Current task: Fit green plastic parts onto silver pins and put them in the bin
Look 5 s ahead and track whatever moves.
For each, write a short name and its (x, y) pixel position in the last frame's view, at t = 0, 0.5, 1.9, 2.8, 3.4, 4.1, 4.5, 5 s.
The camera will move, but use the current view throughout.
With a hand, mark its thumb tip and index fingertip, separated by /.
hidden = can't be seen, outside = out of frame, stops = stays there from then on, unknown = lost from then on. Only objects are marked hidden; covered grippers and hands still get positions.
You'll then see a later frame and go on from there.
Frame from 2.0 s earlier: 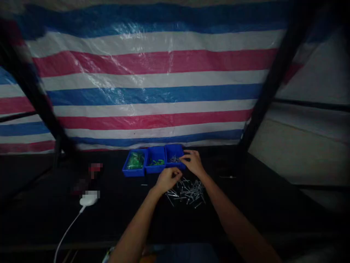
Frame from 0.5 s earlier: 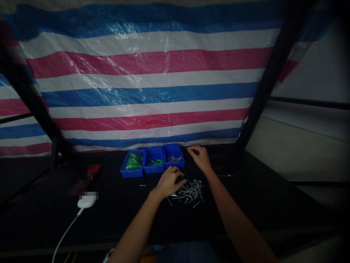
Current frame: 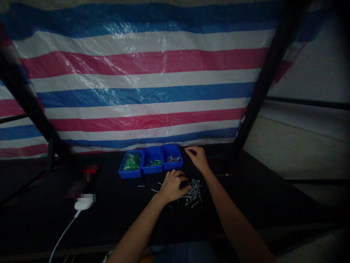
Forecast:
pile of silver pins: (189, 193) (190, 193) (180, 194) (182, 195) (174, 193) stops
silver pin: hidden hidden hidden hidden hidden (194, 191) (183, 165) (172, 158)
left hand: (192, 188)/(190, 182) (193, 188)/(189, 184) (187, 207)/(181, 179) (187, 214)/(183, 183) (182, 177)/(183, 174) (175, 164)/(176, 166) (177, 166)/(178, 167) (169, 160)/(172, 163)
right hand: (186, 150)/(185, 150) (186, 150)/(184, 150) (181, 172)/(178, 165) (194, 199)/(193, 202) (199, 195)/(196, 196) (199, 190)/(193, 188) (188, 164)/(183, 160) (176, 157)/(170, 156)

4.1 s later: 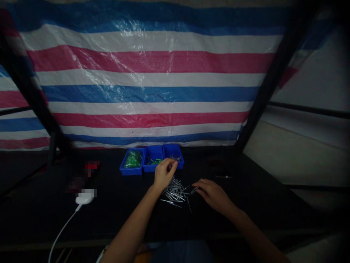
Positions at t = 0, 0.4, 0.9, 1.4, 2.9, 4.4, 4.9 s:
silver pin: (194, 190) (185, 165) (174, 157) (171, 154) (168, 158) (170, 155) (173, 155)
left hand: (177, 163)/(178, 165) (178, 165)/(179, 166) (171, 159)/(173, 162) (171, 158)/(172, 158) (169, 157)/(168, 154) (168, 157)/(168, 158) (171, 159)/(171, 160)
right hand: (199, 190)/(193, 187) (190, 164)/(185, 160) (177, 156)/(172, 155) (174, 151)/(172, 149) (170, 161)/(170, 160) (173, 155)/(173, 152) (176, 153)/(175, 151)

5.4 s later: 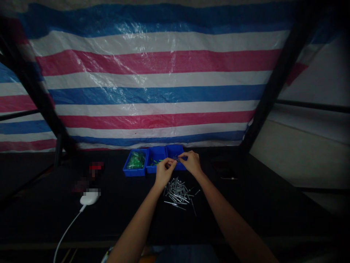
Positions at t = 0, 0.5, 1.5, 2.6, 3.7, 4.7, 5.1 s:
silver pin: hidden (175, 161) (168, 157) (174, 160) stops
left hand: (176, 162)/(176, 163) (177, 162)/(176, 164) (169, 157)/(169, 158) (171, 158)/(172, 160) (175, 161)/(175, 159) (175, 161)/(177, 159) (177, 162)/(179, 163)
right hand: (180, 158)/(178, 157) (181, 159)/(179, 159) (174, 169)/(172, 169) (177, 160)/(176, 160) (174, 160)/(172, 160) (177, 158)/(174, 154) (177, 158)/(175, 150)

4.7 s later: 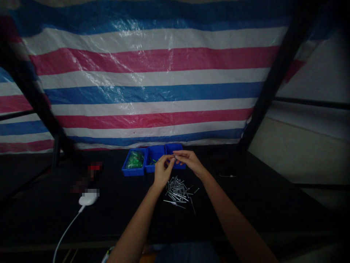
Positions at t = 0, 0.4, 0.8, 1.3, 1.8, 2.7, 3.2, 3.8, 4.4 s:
left hand: (174, 160)/(176, 158) (176, 161)/(178, 162) (175, 160)/(175, 159) (172, 157)/(172, 156) (174, 158)/(173, 158) (175, 161)/(175, 160) (175, 162)/(177, 162) (187, 184)/(186, 183) (184, 183)/(187, 183)
right hand: (176, 157)/(173, 153) (176, 157)/(174, 149) (176, 156)/(174, 155) (176, 158)/(175, 157) (173, 163)/(175, 161) (177, 159)/(175, 158) (179, 159)/(176, 159) (180, 158)/(178, 158) (179, 157)/(179, 160)

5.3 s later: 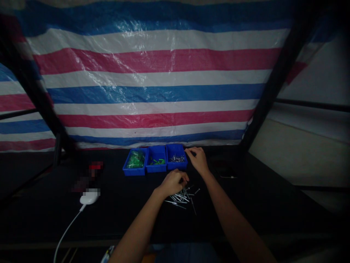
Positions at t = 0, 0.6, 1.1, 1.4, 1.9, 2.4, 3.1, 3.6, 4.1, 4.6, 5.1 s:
silver pin: hidden (183, 166) (175, 159) (179, 158) (177, 158) stops
left hand: (185, 183)/(189, 182) (186, 169)/(186, 166) (175, 159)/(173, 155) (179, 161)/(179, 160) (177, 159)/(177, 161) (175, 159)/(174, 158) (174, 158)/(175, 158) (177, 161)/(176, 159) (177, 161)/(178, 159) (177, 161)/(177, 160) (176, 161)/(175, 159)
right hand: (187, 150)/(185, 151) (185, 151)/(183, 152) (177, 162)/(175, 161) (179, 156)/(179, 155) (179, 158)/(178, 157) (174, 162)/(175, 163) (174, 160)/(175, 161) (177, 157)/(176, 157) (177, 157)/(175, 155) (177, 157)/(175, 156) (176, 156)/(176, 159)

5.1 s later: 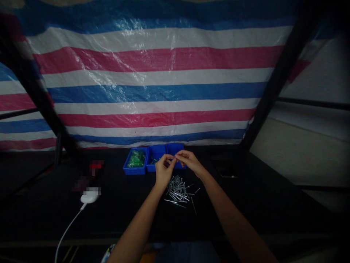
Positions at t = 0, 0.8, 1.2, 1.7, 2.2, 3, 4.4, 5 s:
silver pin: (197, 191) (197, 191) (197, 191) (197, 191) (197, 191) (197, 191) (197, 190) (190, 167)
left hand: (176, 160)/(175, 158) (177, 161)/(178, 160) (174, 160)/(175, 158) (175, 160)/(176, 159) (178, 163)/(179, 161) (184, 171)/(186, 170) (199, 196)/(197, 189) (189, 168)/(190, 168)
right hand: (176, 156)/(176, 158) (183, 153)/(183, 152) (181, 157)/(180, 157) (178, 158)/(179, 160) (212, 164)/(221, 155) (215, 164)/(225, 154) (203, 160)/(204, 153) (192, 161)/(189, 159)

